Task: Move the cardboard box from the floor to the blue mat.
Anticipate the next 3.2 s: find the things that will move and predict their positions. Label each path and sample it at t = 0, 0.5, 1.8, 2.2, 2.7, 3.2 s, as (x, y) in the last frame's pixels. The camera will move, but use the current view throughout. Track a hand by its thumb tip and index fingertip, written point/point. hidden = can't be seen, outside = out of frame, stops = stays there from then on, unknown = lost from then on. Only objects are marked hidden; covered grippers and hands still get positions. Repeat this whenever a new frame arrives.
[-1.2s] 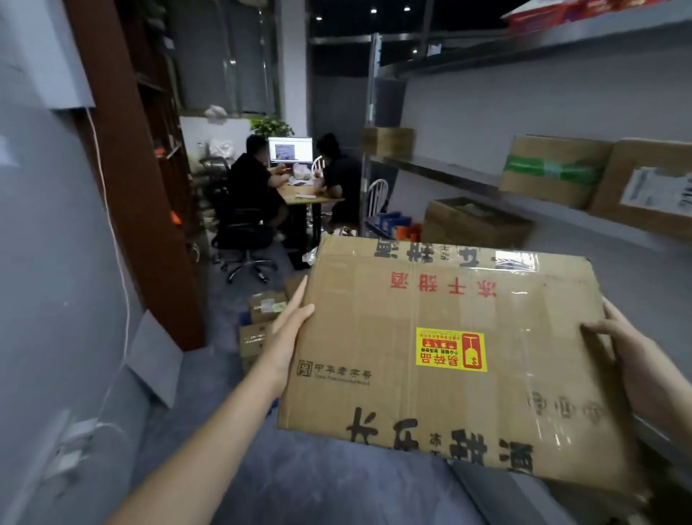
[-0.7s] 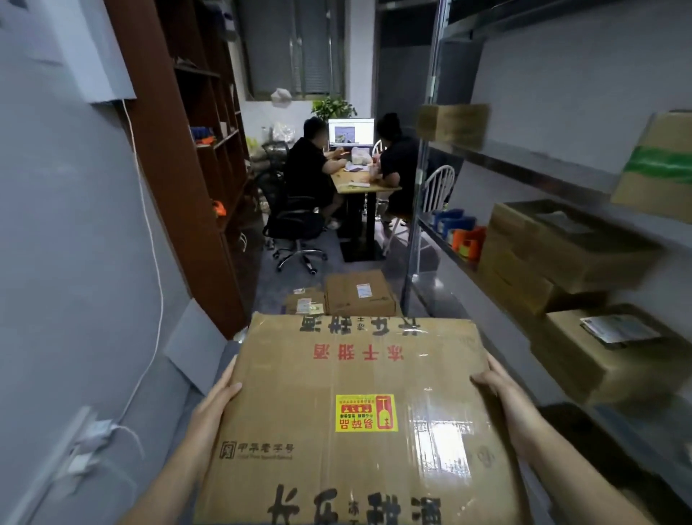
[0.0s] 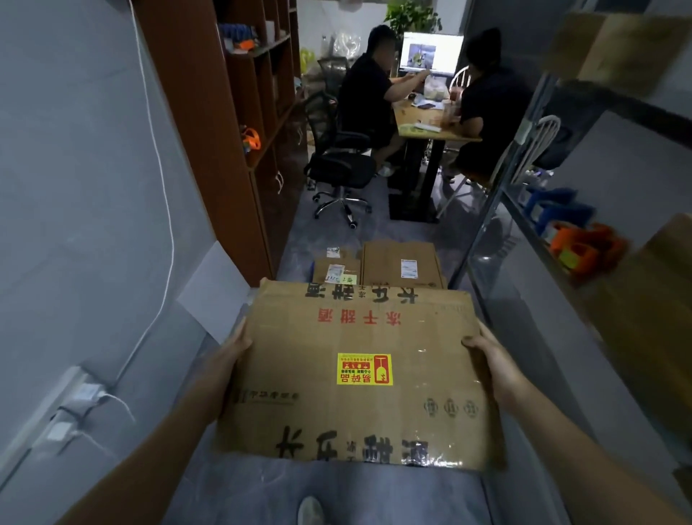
large cardboard box with yellow fragile sticker: (362, 370) (344, 287) (323, 246) (326, 257) stops
left hand: (249, 331)/(245, 316) (271, 247)/(272, 242) (336, 214)/(340, 212) (342, 232)/(347, 227) (343, 235)/(350, 227) (342, 240)/(349, 223)
right hand: (462, 341)/(460, 315) (420, 278)/(420, 266) (336, 271)/(346, 288) (331, 281)/(342, 299) (337, 283)/(350, 294) (336, 285)/(349, 298)

